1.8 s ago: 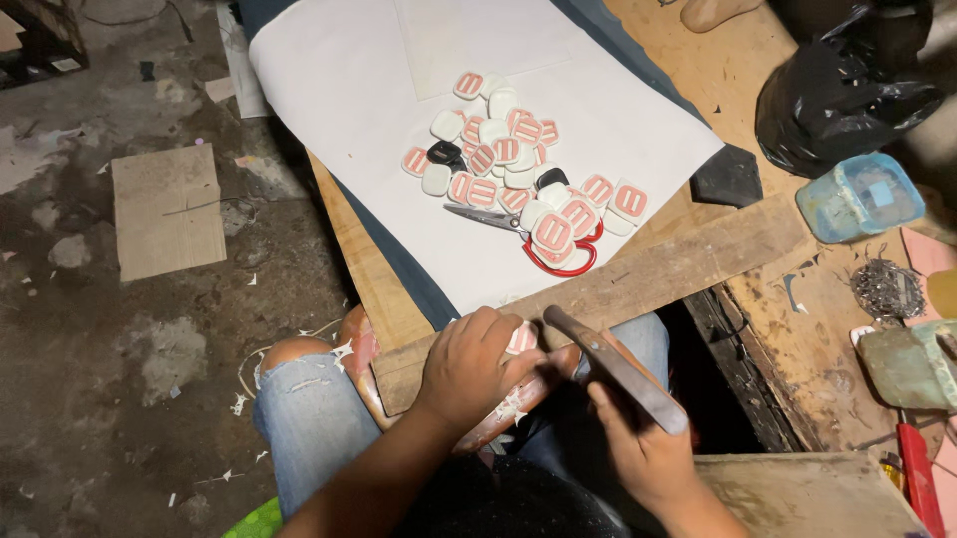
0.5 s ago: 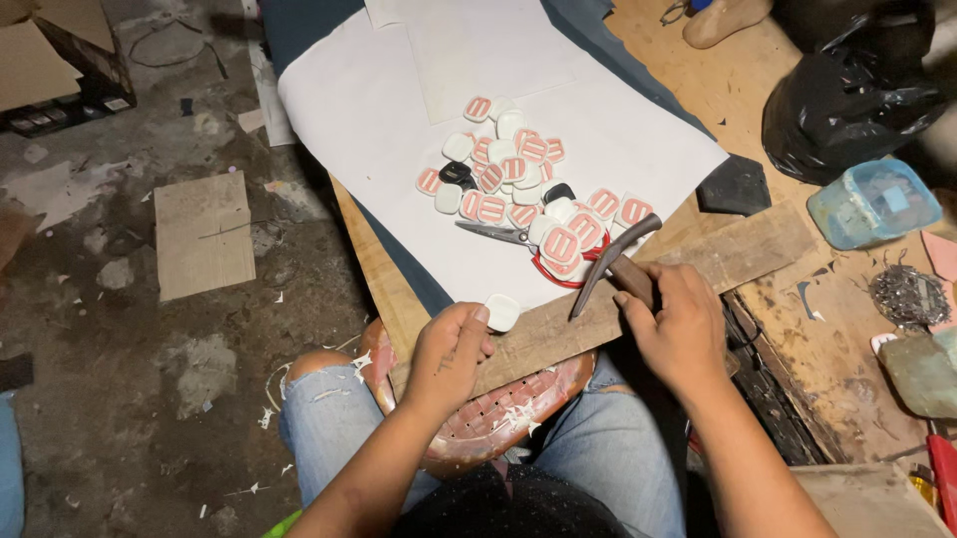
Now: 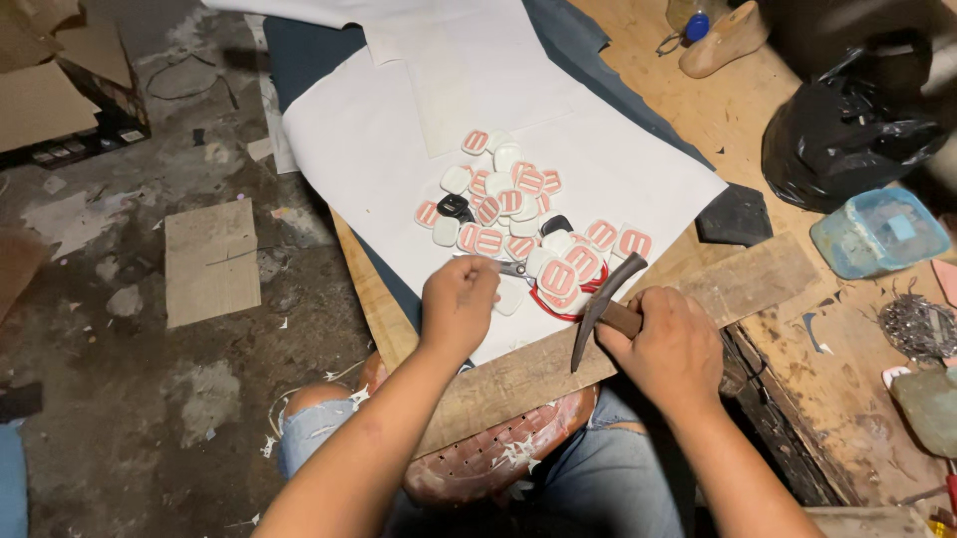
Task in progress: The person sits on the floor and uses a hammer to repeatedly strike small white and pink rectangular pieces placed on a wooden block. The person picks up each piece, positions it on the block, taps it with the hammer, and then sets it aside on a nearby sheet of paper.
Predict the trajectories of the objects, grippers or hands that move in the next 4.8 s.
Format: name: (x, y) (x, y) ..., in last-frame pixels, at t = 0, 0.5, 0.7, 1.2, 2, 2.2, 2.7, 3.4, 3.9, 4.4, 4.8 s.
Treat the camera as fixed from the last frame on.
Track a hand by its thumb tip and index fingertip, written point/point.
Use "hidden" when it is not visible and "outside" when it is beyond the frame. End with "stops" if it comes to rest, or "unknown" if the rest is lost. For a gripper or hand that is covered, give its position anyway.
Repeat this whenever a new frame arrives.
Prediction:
wooden-handled hammer: (618, 315) (617, 325) (616, 327) (615, 328) (630, 305) (608, 415) (559, 377) (458, 324) (413, 351) (417, 355) (419, 365)
white and pink buckle piece: (510, 296) (502, 302) (519, 275) (529, 271) (549, 265) stops
white and pink buckle piece: (558, 279) (558, 279) (558, 279) (558, 283) (396, 403) (403, 413) (415, 413) (418, 407) (414, 414) stops
left hand: (496, 266)/(498, 270) (509, 315)/(492, 296) (523, 278)/(508, 268) (556, 298)/(544, 271) (404, 394)/(404, 375) (412, 399)/(412, 388) (420, 401)/(424, 390) (424, 396)/(421, 390) (421, 397)/(418, 392) stops
right hand: (602, 325)/(639, 311) (598, 333)/(634, 322) (595, 336)/(634, 323) (594, 335)/(633, 320) (615, 333)/(659, 299) (582, 370)/(582, 354) (555, 361)/(526, 342) (439, 366)/(463, 352) (443, 397)/(461, 368) (440, 405)/(458, 378) (448, 411)/(465, 383)

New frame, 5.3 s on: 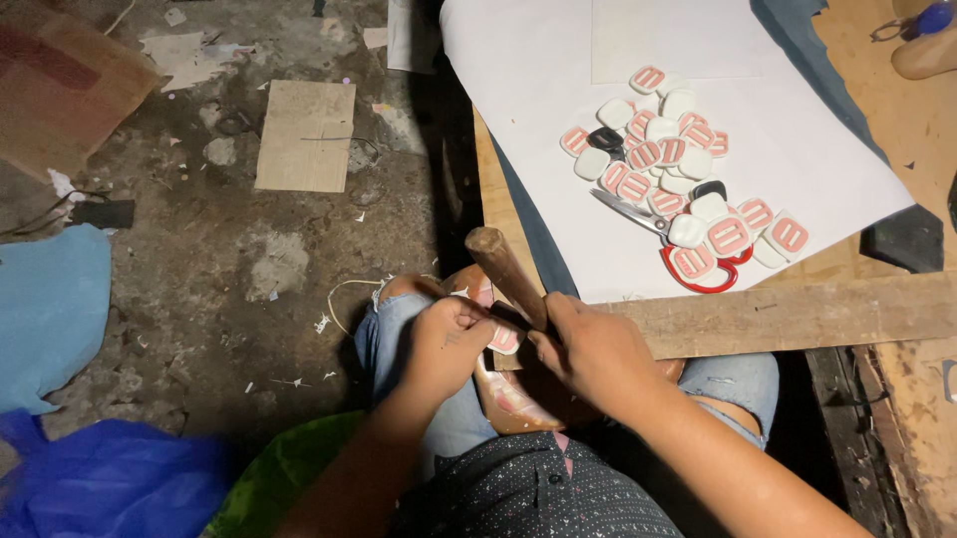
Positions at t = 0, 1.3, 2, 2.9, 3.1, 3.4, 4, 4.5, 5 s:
wooden-handled hammer: (514, 290) (513, 270) (519, 269) (514, 273) (509, 259) (512, 279) (519, 258) (510, 272) (516, 277)

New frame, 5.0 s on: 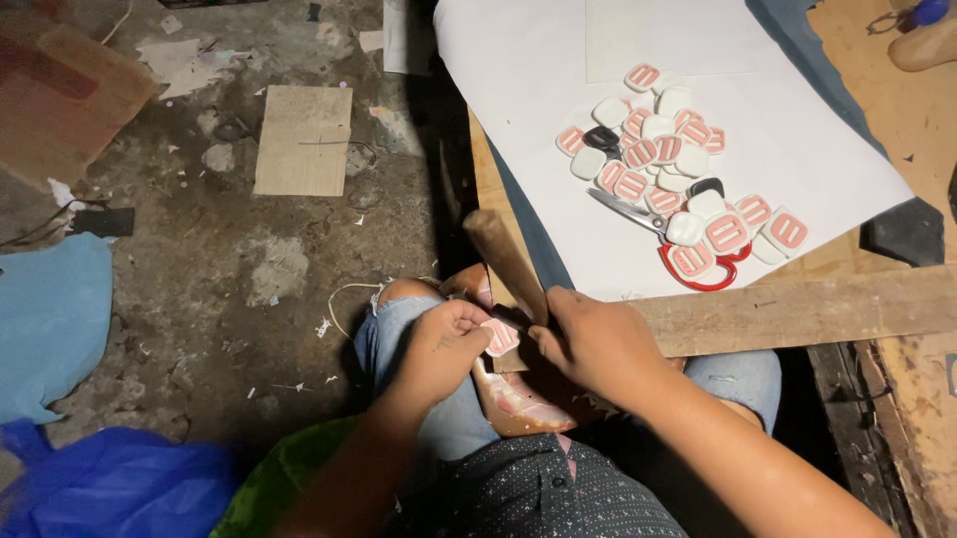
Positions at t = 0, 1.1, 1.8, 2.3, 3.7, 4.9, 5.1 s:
wooden-handled hammer: (514, 278) (522, 255) (539, 270) (529, 272) (498, 261) (502, 295) (504, 259)

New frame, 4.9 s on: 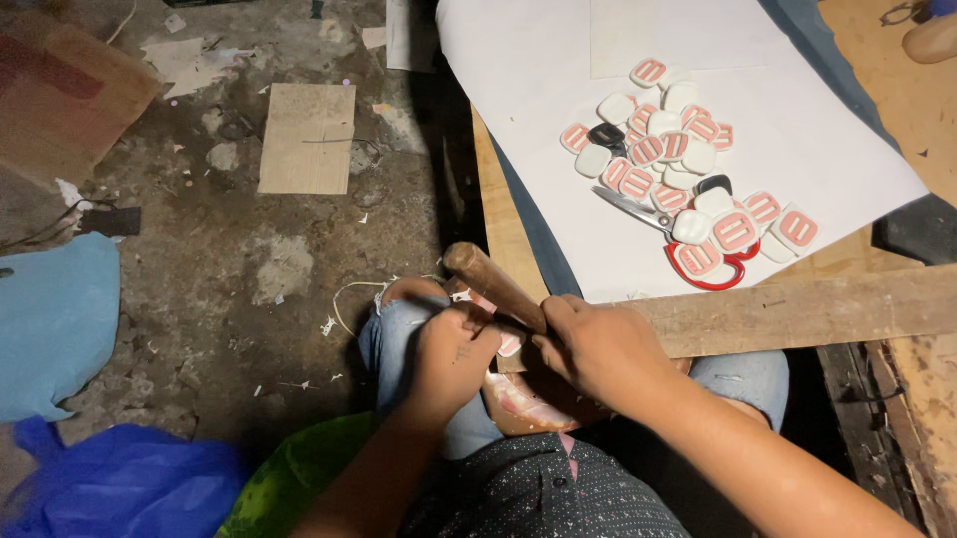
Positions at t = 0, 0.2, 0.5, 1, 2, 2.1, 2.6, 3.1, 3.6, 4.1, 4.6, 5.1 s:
wooden-handled hammer: (505, 294) (508, 257) (510, 288) (516, 277) (523, 264) (519, 263) (523, 273) (505, 258) (512, 260) (499, 266) (488, 281) (783, 342)
white and pink buckle piece: (508, 342) (507, 335) (507, 341) (506, 336) (506, 336) (506, 335) (507, 337) (507, 337) (503, 338) (504, 338) (506, 341) (547, 336)
left hand: (494, 330)/(494, 325) (499, 329)/(497, 329) (494, 327)/(494, 321) (496, 325)/(496, 320) (494, 325)/(499, 322) (495, 324)/(498, 320) (494, 328)/(499, 328) (496, 328)/(500, 330) (499, 331)/(502, 331) (498, 337)/(500, 330) (493, 337)/(492, 331) (532, 337)/(528, 326)
right hand: (537, 340)/(560, 319) (537, 323)/(557, 303) (541, 341)/(564, 320) (539, 337)/(560, 320) (536, 331)/(563, 318) (530, 333)/(558, 318) (534, 338)/(562, 322) (530, 327)/(552, 307) (534, 326)/(555, 308) (533, 328)/(553, 308) (531, 338)/(546, 316) (699, 341)/(714, 311)

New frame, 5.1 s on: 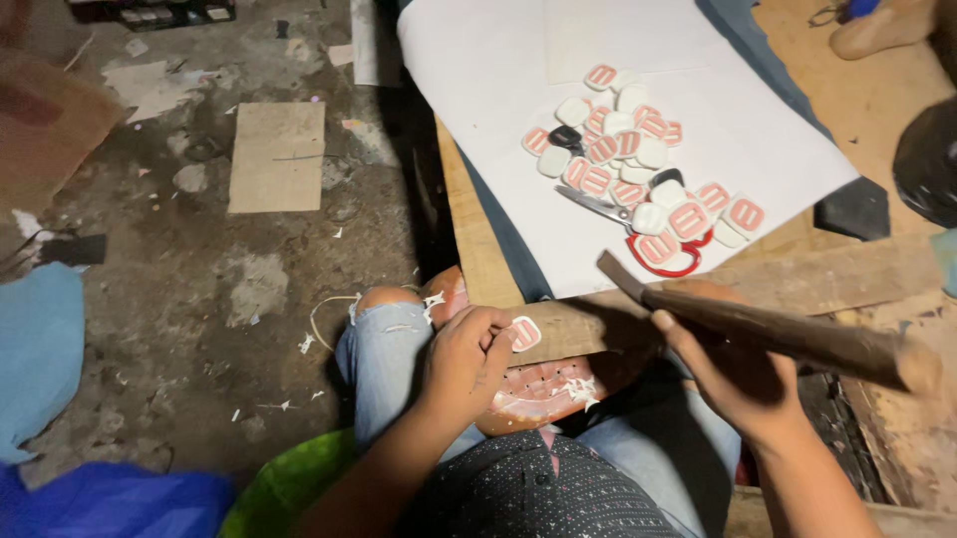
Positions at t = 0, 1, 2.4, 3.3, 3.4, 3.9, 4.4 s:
wooden-handled hammer: (740, 321) (695, 378) (695, 373) (687, 367) (694, 379) (653, 362) (683, 364)
white and pink buckle piece: (522, 333) (607, 327) stops
left hand: (507, 335)/(503, 324) (598, 351)/(597, 341) (608, 354)/(596, 335) (598, 356)/(603, 323) (599, 354)/(605, 321) (598, 353)/(593, 321) (604, 353)/(597, 329)
right hand: (665, 327)/(676, 297) (664, 382)/(678, 331) (673, 393)/(674, 367) (669, 399)/(665, 387) (677, 399)/(678, 374) (639, 392)/(636, 373) (671, 392)/(661, 370)

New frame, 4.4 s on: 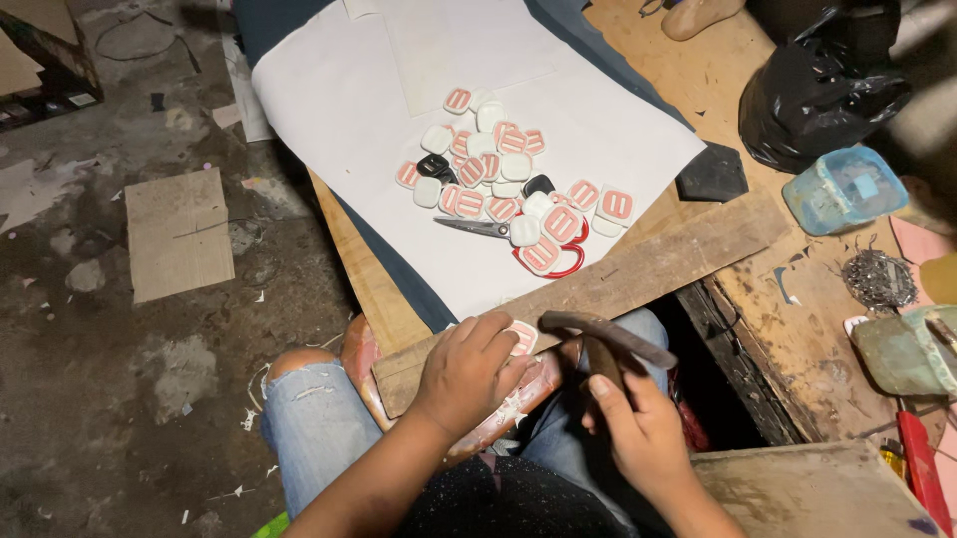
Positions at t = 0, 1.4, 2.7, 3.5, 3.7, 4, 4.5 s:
wooden-handled hammer: (604, 353) (586, 351) (612, 252) (611, 270) stops
white and pink buckle piece: (520, 338) (482, 347) (461, 296) (426, 199) (441, 179) hidden hidden
left hand: (525, 363)/(513, 342) (486, 370)/(490, 344) (455, 302)/(454, 289) (443, 223)/(412, 193) (459, 206)/(436, 167) (487, 187)/(481, 148) (529, 238)/(539, 193)
right hand: (598, 384)/(588, 363) (579, 387)/(573, 350) (602, 284)/(631, 263) (593, 292)/(620, 267) (592, 293)/(620, 270) (592, 294)/(624, 277) (589, 294)/(623, 278)

